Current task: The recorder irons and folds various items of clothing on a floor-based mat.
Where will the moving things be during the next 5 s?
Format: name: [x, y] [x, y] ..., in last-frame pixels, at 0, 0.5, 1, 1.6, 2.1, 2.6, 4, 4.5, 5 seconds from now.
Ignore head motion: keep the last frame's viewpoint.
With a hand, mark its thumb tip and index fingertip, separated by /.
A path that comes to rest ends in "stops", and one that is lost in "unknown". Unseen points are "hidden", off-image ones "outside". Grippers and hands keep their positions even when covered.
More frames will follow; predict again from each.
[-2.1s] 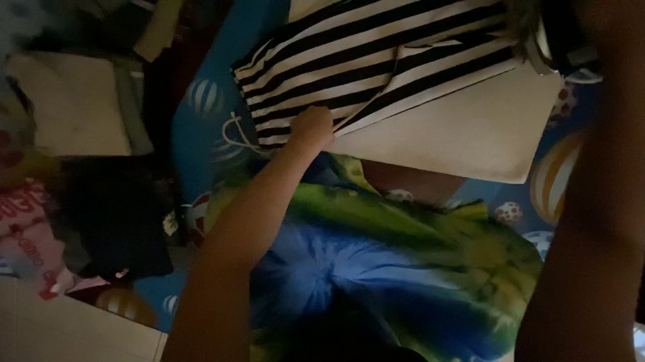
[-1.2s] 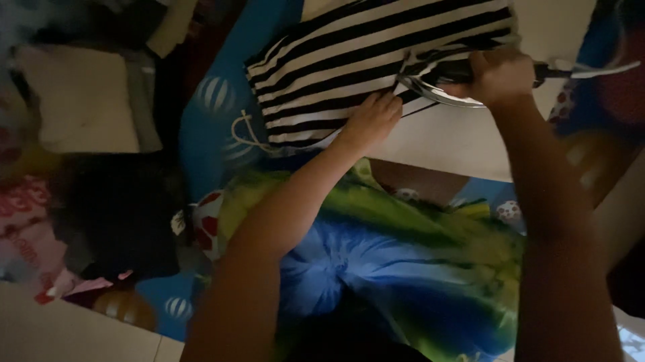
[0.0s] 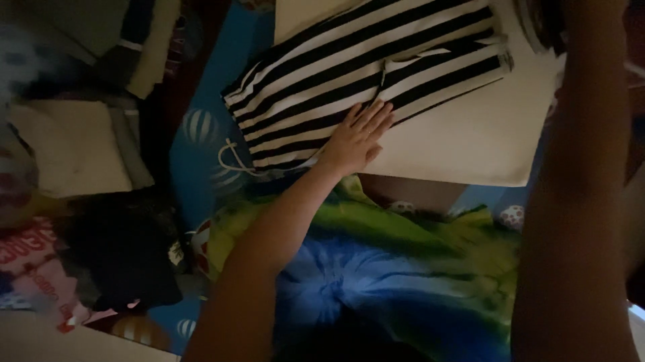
black and white striped shorts: [358, 80] [360, 81] [327, 90] [326, 88] [313, 92] [319, 104] stops
black electric iron: [514, 82] [552, 24] [552, 24] [552, 24] [552, 24] hidden [410, 62] [492, 24] [495, 34]
left hand: [381, 142]/[391, 113] [381, 147]/[388, 117] [388, 78]/[390, 68] [329, 35]/[316, 33] [360, 100]/[357, 68] [365, 216]/[354, 212] [399, 147]/[398, 117] [372, 145]/[384, 115] [376, 124]/[368, 92]

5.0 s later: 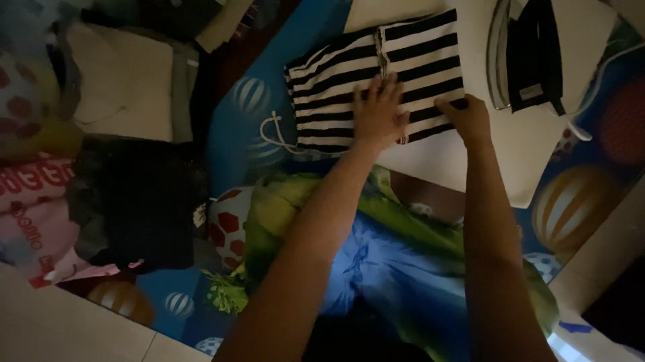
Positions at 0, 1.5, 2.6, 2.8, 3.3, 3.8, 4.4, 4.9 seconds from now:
black and white striped shorts: [375, 85] [345, 86] [394, 91] [394, 91] [394, 91] [405, 121] [434, 27] [400, 61]
black electric iron: [526, 58] [526, 58] [434, 88] [390, 99] [442, 122] [453, 90] [521, 118] [519, 112]
left hand: [409, 118]/[410, 86] [309, 49]/[290, 54] [292, 49]/[293, 17] [296, 58]/[295, 24] [354, 99]/[339, 90] [382, 121]/[363, 105] [420, 35]/[404, 7] [373, 125]/[388, 96]
right hand: [438, 104]/[448, 102] [379, 108]/[385, 102] [429, 61]/[457, 53] [373, 74]/[406, 71] [420, 104]/[455, 101] [444, 61]/[476, 66] [522, 87]/[549, 104] [520, 82]/[549, 99]

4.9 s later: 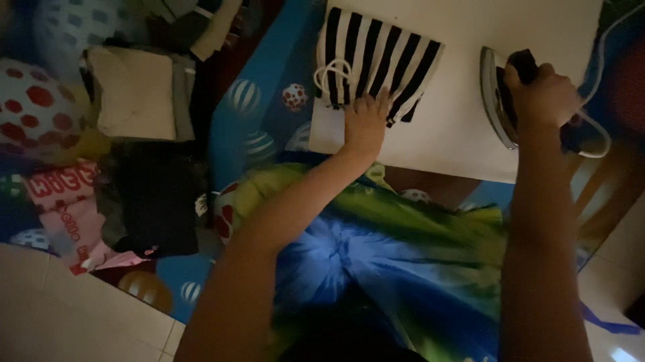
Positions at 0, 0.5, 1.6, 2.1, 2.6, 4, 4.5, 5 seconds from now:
black and white striped shorts: [378, 63] [377, 75] [372, 90] [363, 69] [319, 73] outside outside outside
black electric iron: [512, 99] [436, 51] [386, 50] [485, 17] [513, 23] stops
left hand: [367, 126]/[378, 98] [325, 83]/[310, 72] [376, 103]/[358, 108] [372, 96]/[356, 98] [358, 76]/[328, 65] outside [392, 34]/[397, 21] [345, 192]/[341, 167]
right hand: [506, 69]/[542, 82] [429, 37]/[462, 28] [370, 46]/[397, 24] outside [446, 41]/[460, 30] [369, 130]/[388, 105] [370, 135]/[388, 110] [367, 135]/[391, 109]

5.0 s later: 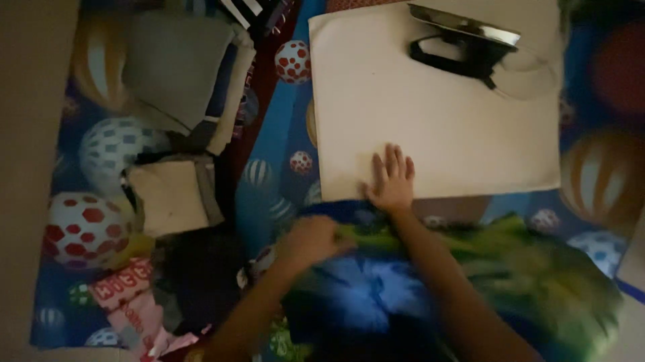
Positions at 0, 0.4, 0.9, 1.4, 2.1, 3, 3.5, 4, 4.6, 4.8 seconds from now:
dark gray shorts with light trim: hidden hidden hidden hidden hidden outside outside outside [521, 278] [482, 252]
cream ironing pad: [435, 103] [435, 103] [435, 103] [398, 107] [443, 135] [487, 236] stops
left hand: [350, 247]/[342, 223] [333, 216]/[318, 205] [421, 173]/[418, 160] [470, 158]/[489, 134] [485, 213]/[497, 204] outside unknown
right hand: [362, 183]/[376, 153] [404, 222]/[402, 210] [534, 296]/[542, 290] [530, 306]/[562, 306] [525, 315]/[559, 316] [575, 350]/outside [578, 345]/[609, 358] [613, 335]/[639, 346] [608, 221]/[619, 202] outside

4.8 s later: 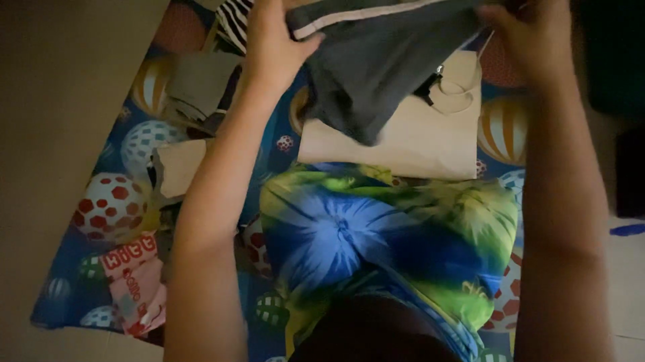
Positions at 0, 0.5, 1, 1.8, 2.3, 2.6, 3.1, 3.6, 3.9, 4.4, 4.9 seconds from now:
black electric iron: [431, 85] [431, 85] [431, 85] [431, 85] [384, 19] [350, 58] [374, 74] [387, 76] [360, 61] [352, 65] [372, 54]
dark gray shorts with light trim: [378, 55] [387, 103] [365, 85] [364, 95] [365, 96] [367, 106] [370, 103] [369, 106] [364, 100] [365, 98] [358, 96]
left hand: [320, 30]/outside [288, 107]/[279, 94] [308, 46]/[298, 39] [324, 114]/[311, 108] [327, 109]/[316, 114] [330, 113]/[320, 109] [329, 112]/[320, 110] [326, 113]/[321, 115] [330, 107]/[317, 111] [323, 111]/[317, 110] [323, 109]/[318, 108]
right hand: [487, 15]/outside [490, 96]/[508, 77] [419, 45]/[433, 35] [407, 60]/[414, 41] [400, 48]/[425, 45] [353, 97]/[377, 86] [385, 102]/[402, 90] [396, 105]/[416, 95] [375, 97]/[389, 81] [367, 105]/[383, 86] [392, 81]/[412, 67]

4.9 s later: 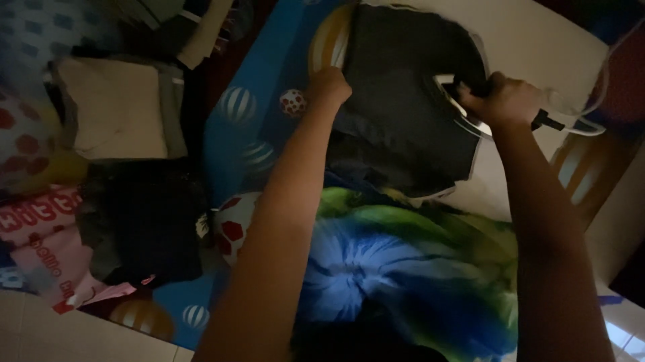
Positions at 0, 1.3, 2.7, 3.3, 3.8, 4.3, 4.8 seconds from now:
black electric iron: [479, 106] [447, 57] [422, 44] [443, 56] [424, 123] [479, 143] [571, 68]
dark gray shorts with light trim: [405, 101] [407, 110] [399, 110] [398, 105] [405, 97] [413, 98] [423, 91]
left hand: [349, 91]/[339, 84] [352, 60]/[342, 43] [350, 67]/[350, 51] [354, 64]/[352, 47] [352, 70]/[336, 36] [344, 82]/[330, 58] [359, 98]/[330, 78]
right hand: [455, 95]/[488, 85] [424, 56]/[460, 40] [397, 36]/[433, 19] [423, 38]/[459, 35] [403, 122]/[431, 109] [458, 138]/[487, 129] [537, 63]/[565, 79]

